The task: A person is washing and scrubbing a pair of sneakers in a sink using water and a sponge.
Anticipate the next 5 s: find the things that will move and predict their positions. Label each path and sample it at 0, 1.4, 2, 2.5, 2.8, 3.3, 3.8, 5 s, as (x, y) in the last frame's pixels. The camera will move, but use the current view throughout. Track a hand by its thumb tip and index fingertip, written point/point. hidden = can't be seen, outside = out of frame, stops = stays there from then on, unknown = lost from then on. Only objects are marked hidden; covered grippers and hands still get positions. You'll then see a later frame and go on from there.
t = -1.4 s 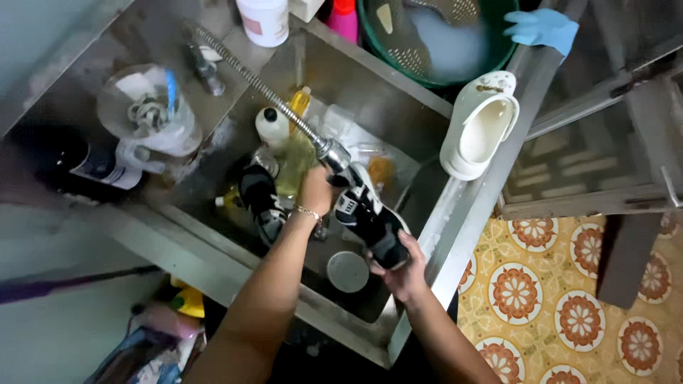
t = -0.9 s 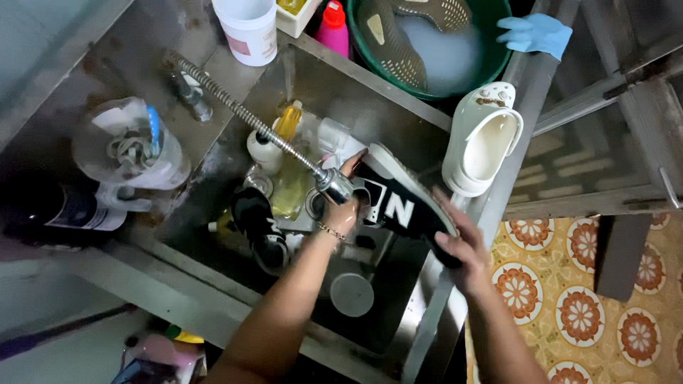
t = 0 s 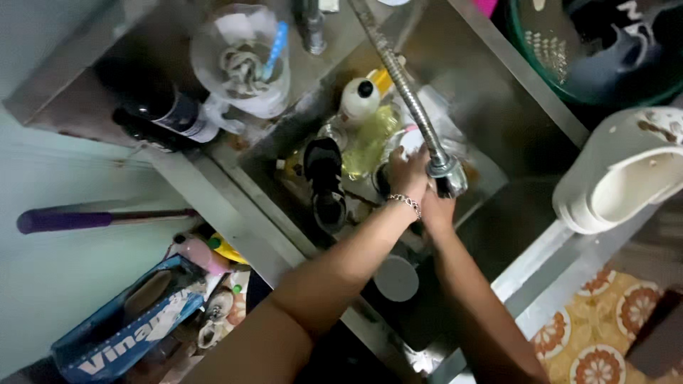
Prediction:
black sneaker with white N logo: (324, 181) (324, 181) (324, 181) (324, 181) (314, 164) (423, 200) (420, 213) (392, 307)
blue toothbrush: (275, 50) (226, 30) (265, 61) (278, 67) stops
left hand: (428, 142)/(409, 146) (410, 136)/(410, 135) (391, 118)/(392, 120) (354, 113)/(358, 114) (342, 107)/(347, 111) (365, 86)/(359, 89) (336, 47)/(339, 41) (362, 334)/(353, 306)
right hand: (425, 163)/(423, 158) outside (257, 47)/(255, 28) (389, 187)/(387, 181) (343, 202)/(348, 206) (425, 230)/(426, 243) (423, 250)/(429, 259) (450, 281)/(430, 269)

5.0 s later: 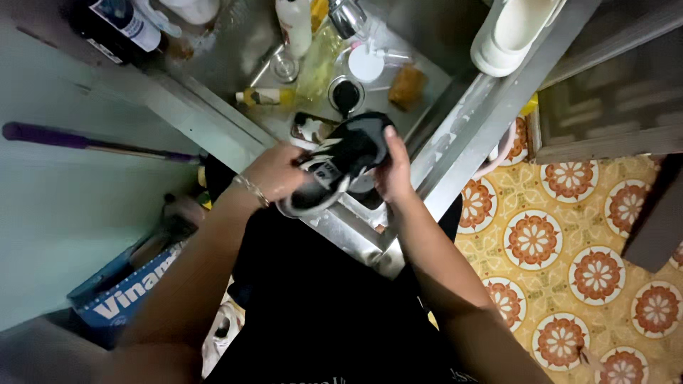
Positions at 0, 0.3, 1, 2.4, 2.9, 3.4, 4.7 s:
black sneaker with white N logo: (339, 162) (331, 153) (305, 149) (299, 140) (313, 144) (307, 139) (329, 138)
black scrub brush: (345, 98) (345, 98) (345, 98) (345, 98) (345, 98) (344, 87) (329, 156)
orange-brown sponge: (407, 86) (407, 86) (398, 100) (367, 111) (382, 109) (392, 108) (392, 108)
small purple and clear brush: (397, 57) (397, 57) hidden (382, 126) (399, 79) stops
left hand: (317, 189)/(309, 175) (292, 173)/(286, 178) (298, 185)/(306, 187) (299, 121)/(307, 121) (306, 138)/(314, 138) (289, 134)/(301, 136) (296, 101)/(322, 112)
right hand: (385, 128)/(371, 129) (371, 137)/(358, 131) (385, 70)/(391, 59) (376, 138)/(391, 91) (360, 115)/(369, 103) (353, 106)/(357, 86) (353, 168)/(354, 167)

